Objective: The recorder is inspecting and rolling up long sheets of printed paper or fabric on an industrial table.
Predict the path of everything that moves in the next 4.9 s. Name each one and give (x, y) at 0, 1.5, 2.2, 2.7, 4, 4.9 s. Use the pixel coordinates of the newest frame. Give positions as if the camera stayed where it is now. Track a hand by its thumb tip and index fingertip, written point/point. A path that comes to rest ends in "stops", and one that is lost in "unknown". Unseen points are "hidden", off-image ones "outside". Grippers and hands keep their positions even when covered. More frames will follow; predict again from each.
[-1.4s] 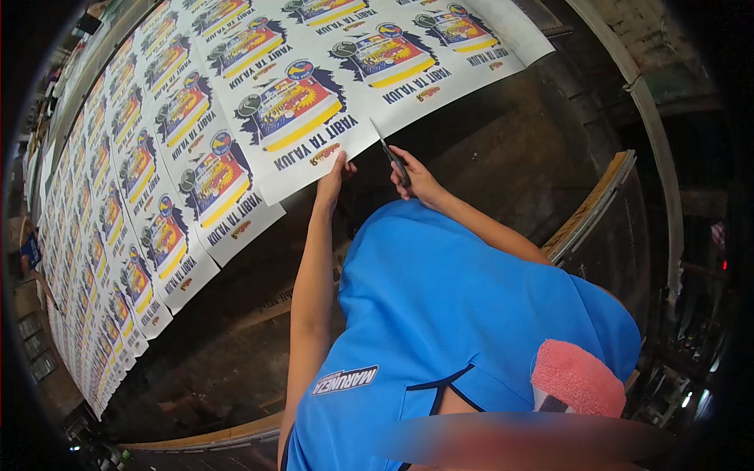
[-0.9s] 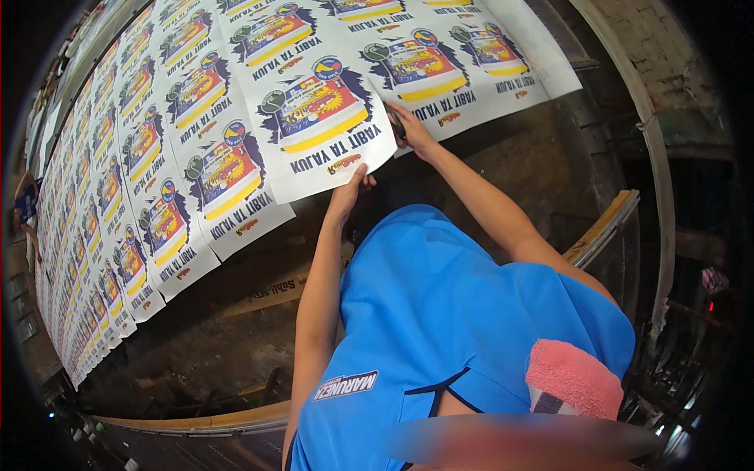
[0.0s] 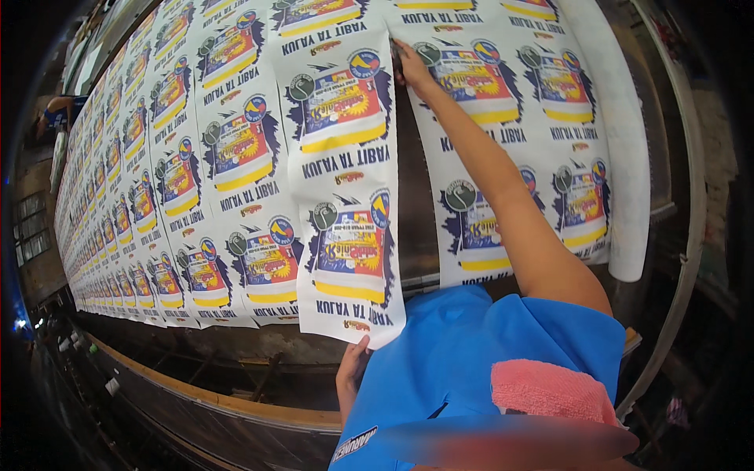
black-handled scissors: (396, 57) (551, 220) (542, 309) (551, 307) (533, 116) outside
left hand: (369, 337)/(371, 337) (418, 285)/(391, 265) (458, 289)/(453, 273) (473, 284)/(468, 271) (460, 315)/(454, 309) (463, 326)/(457, 321)
right hand: (398, 54)/(390, 42) (547, 214)/(550, 194) (544, 302)/(532, 290) (546, 305)/(544, 284) (526, 112)/(520, 97) outside

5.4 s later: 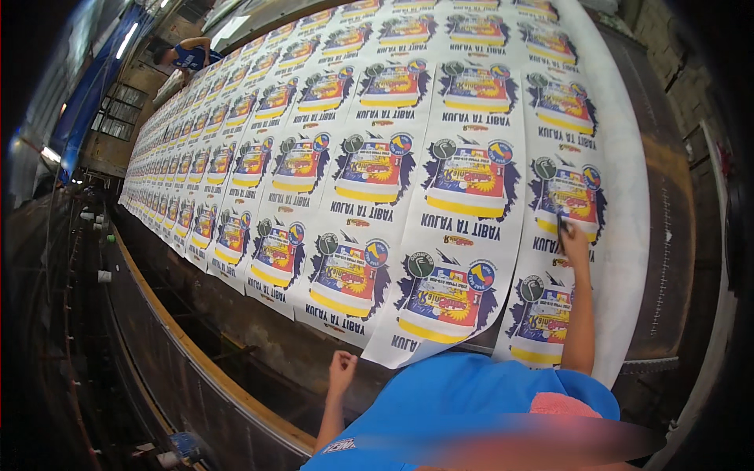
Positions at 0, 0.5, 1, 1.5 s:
black-handled scissors: (561, 224) (558, 294) stops
left hand: (356, 358)/(351, 358) (406, 318)/(395, 303) (415, 313)/(403, 294) (433, 307)/(421, 289)
right hand: (563, 230)/(564, 225) (594, 294)/(608, 276) (599, 333)/(637, 320) (595, 335)/(635, 324)

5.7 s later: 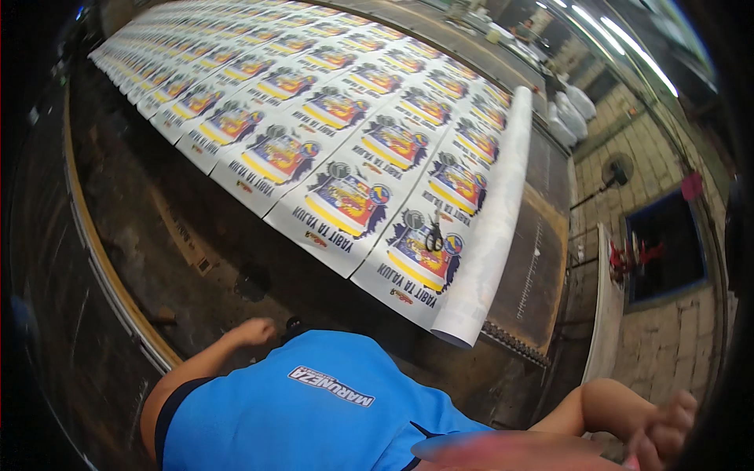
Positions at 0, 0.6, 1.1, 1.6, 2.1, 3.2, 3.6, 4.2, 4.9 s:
left hand: (275, 337)/(273, 335) (308, 279)/(308, 280) (321, 215)/(322, 201) stops
right hand: (624, 440)/(651, 421) (485, 245)/(510, 230) (473, 261)/(504, 246) stops

